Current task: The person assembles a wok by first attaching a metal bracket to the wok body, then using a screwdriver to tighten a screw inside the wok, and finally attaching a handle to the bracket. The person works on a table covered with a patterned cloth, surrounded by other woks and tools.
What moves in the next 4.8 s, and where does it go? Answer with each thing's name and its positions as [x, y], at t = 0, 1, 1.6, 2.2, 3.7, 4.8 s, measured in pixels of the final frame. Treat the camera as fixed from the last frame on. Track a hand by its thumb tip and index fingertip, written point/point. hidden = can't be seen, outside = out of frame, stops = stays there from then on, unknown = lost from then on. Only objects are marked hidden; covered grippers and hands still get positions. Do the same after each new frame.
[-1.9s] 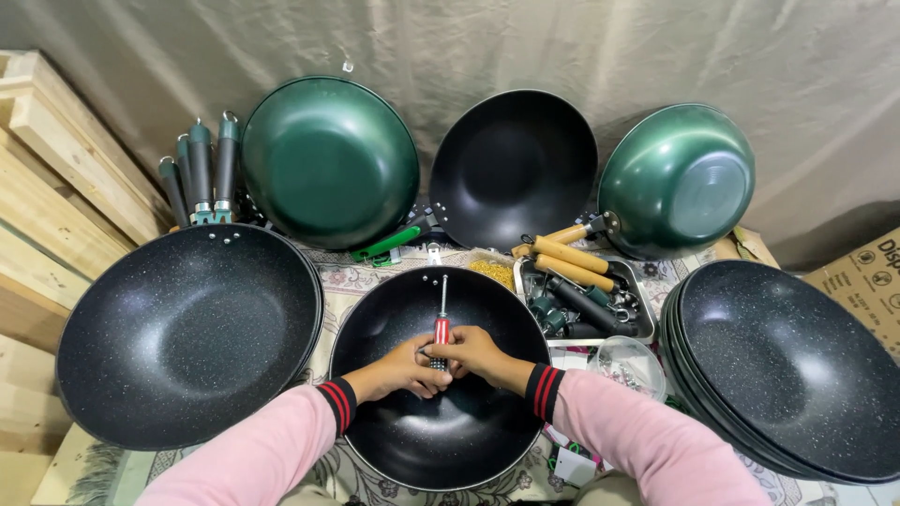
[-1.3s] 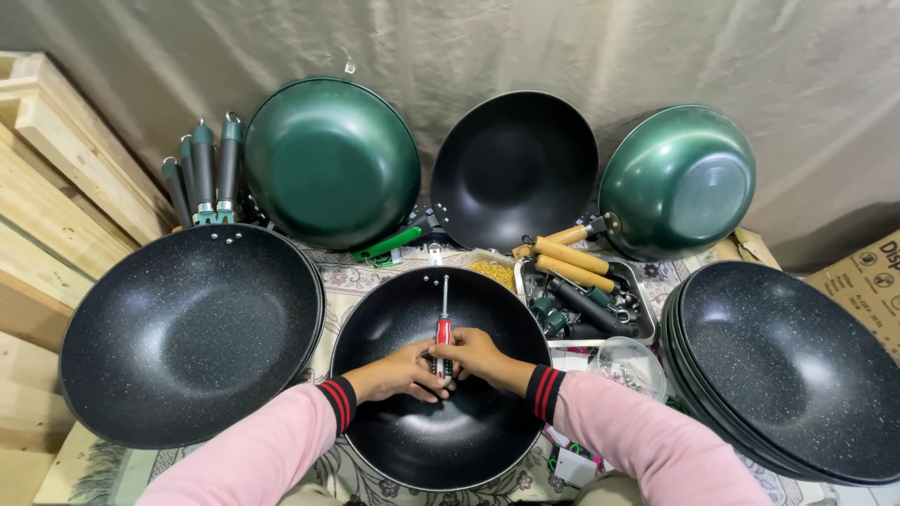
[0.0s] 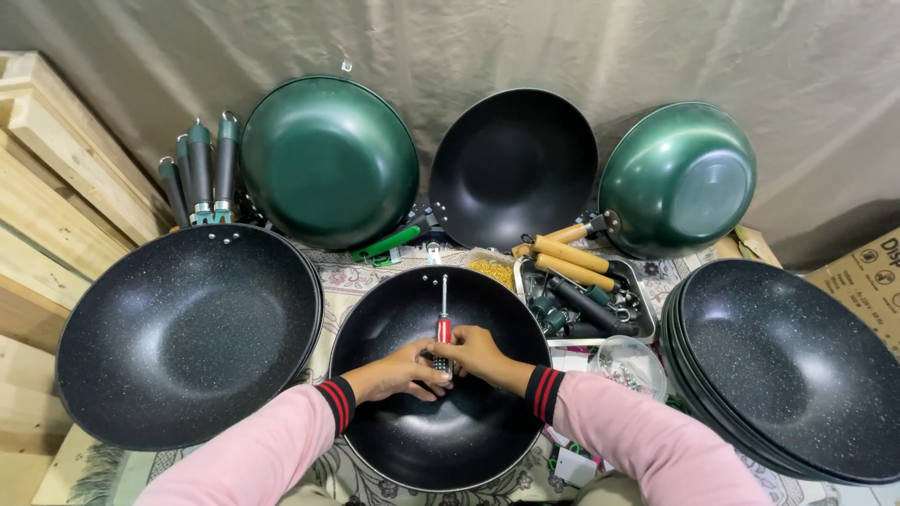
red-handled screwdriver: [443, 326] [445, 325] [445, 324] [442, 324] [441, 323] [546, 288]
left hand: [450, 382]/[448, 348] [450, 379]/[452, 345] [452, 381]/[447, 337] [447, 382]/[445, 335] [450, 381]/[442, 326] [549, 382]/[555, 375]
right hand: [427, 345]/[444, 352] [432, 339]/[447, 351] [433, 333]/[447, 350] [432, 330]/[445, 348] [434, 338]/[441, 344] [544, 291]/[554, 286]

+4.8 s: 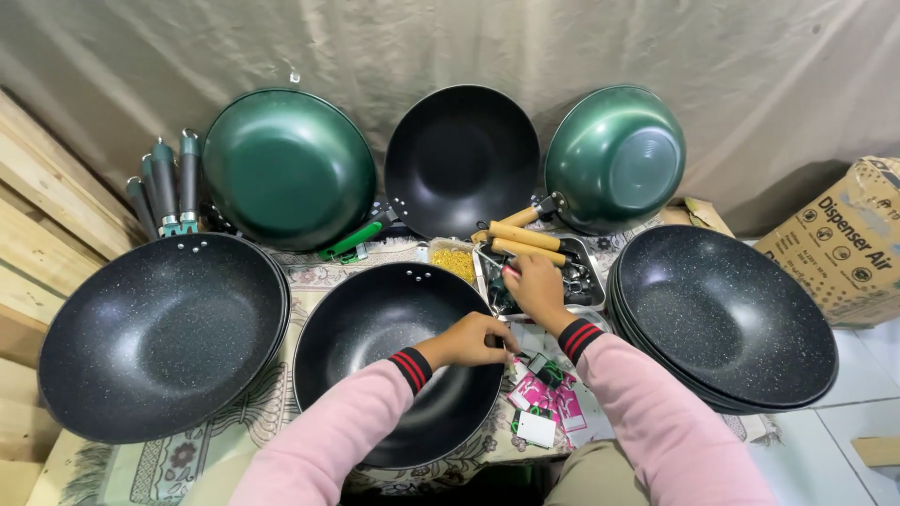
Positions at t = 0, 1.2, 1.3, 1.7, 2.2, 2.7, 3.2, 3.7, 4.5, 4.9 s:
black wok with metal bracket: [397, 365] [377, 371] [377, 372] [381, 383] [382, 388] [380, 386] [380, 386] [380, 386] [380, 386] [380, 395]
black wok handle: hidden hidden hidden [533, 269] [525, 252] [481, 281] [484, 290] [479, 267] [509, 259] [508, 256]
left hand: [512, 356]/[518, 349] [475, 299]/[464, 278] [475, 300]/[463, 279] [478, 304]/[462, 286] [478, 305]/[465, 285] [468, 278]/[455, 265] [487, 295]/[482, 277] [458, 266]/[444, 244] [480, 309]/[470, 274] [467, 316]/[451, 293]
right hand: [505, 272]/[515, 267] [518, 267]/[517, 265] [532, 269]/[531, 261] [534, 273]/[543, 268] [528, 265]/[545, 257] [487, 286]/[483, 272] [467, 304]/[468, 275] [486, 289]/[490, 261] [518, 240]/[528, 229] [517, 236]/[535, 224]

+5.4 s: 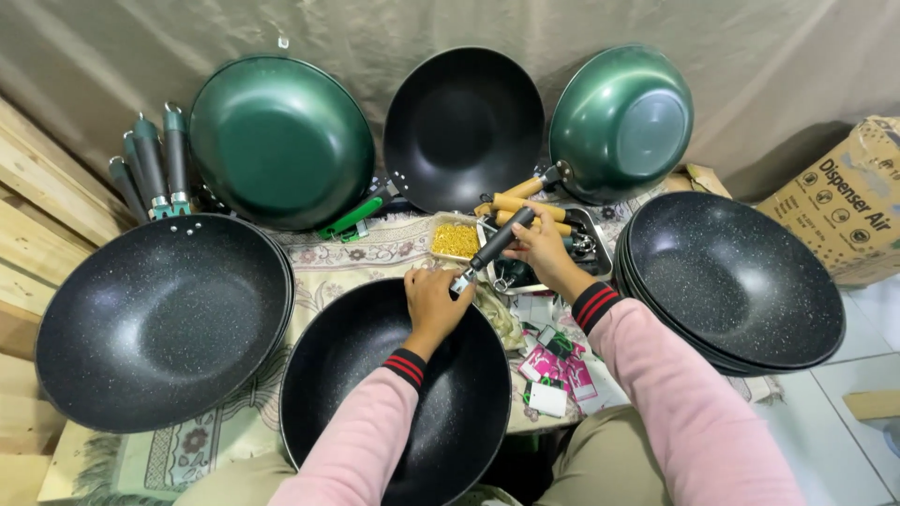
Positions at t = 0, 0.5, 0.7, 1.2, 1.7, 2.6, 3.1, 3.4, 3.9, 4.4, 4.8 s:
black wok handle: [501, 240] [498, 239] [501, 241] [497, 243] [496, 244] [496, 243] [497, 243] [495, 242] [492, 248] [484, 249] [485, 250]
left hand: [474, 285]/[460, 276] [478, 286]/[463, 273] [477, 285]/[462, 274] [474, 286]/[463, 268] [472, 287]/[460, 262] [473, 286]/[460, 261] [473, 286]/[460, 262] [472, 287]/[460, 261] [472, 286]/[460, 261] [473, 287]/[460, 258] [475, 285]/[463, 271]
right hand: [512, 223]/[524, 203] [509, 225]/[522, 206] [514, 226]/[525, 207] [509, 229]/[520, 211] [507, 230]/[518, 214] [506, 230]/[518, 212] [505, 230]/[518, 216] [504, 228]/[516, 210] [496, 236]/[514, 218] [487, 236]/[500, 215] [488, 238]/[504, 214]

